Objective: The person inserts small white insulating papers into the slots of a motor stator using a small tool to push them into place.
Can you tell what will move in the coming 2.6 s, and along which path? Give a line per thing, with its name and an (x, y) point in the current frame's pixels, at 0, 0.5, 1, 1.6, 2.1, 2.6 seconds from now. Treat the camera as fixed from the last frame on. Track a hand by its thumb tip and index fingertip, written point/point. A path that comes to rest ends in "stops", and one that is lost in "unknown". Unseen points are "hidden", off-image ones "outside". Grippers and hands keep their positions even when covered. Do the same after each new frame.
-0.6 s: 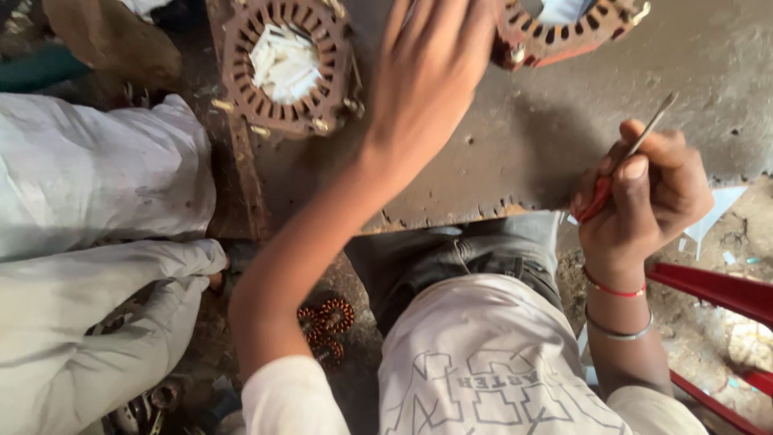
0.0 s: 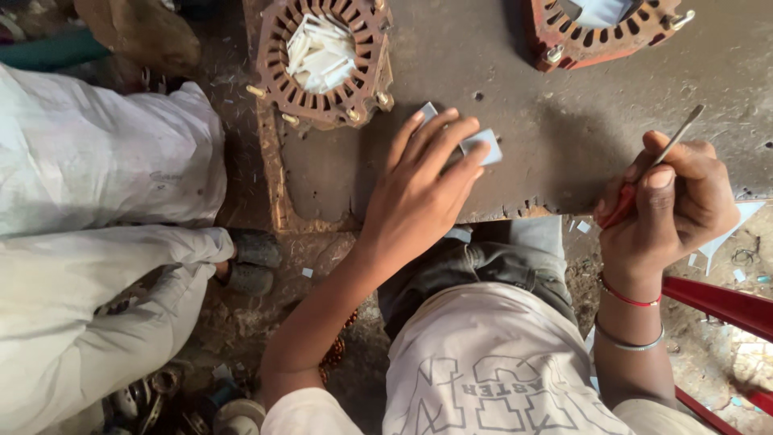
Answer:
red-handled screwdriver: (653, 164) (525, 191) (516, 190) (545, 242) (532, 189) (525, 195)
small white insulating paper square: (482, 149) (475, 186) (469, 175) (488, 176) (478, 184) (479, 178)
left hand: (471, 177)/(480, 151) (471, 221)/(490, 194) (479, 216)/(486, 169) (474, 198)/(484, 179) (471, 221)/(489, 193) (470, 208)/(487, 189)
right hand: (661, 171)/(648, 153) (575, 224)/(526, 187) (550, 213)/(513, 186) (568, 245)/(534, 228) (576, 224)/(527, 178) (561, 220)/(520, 184)

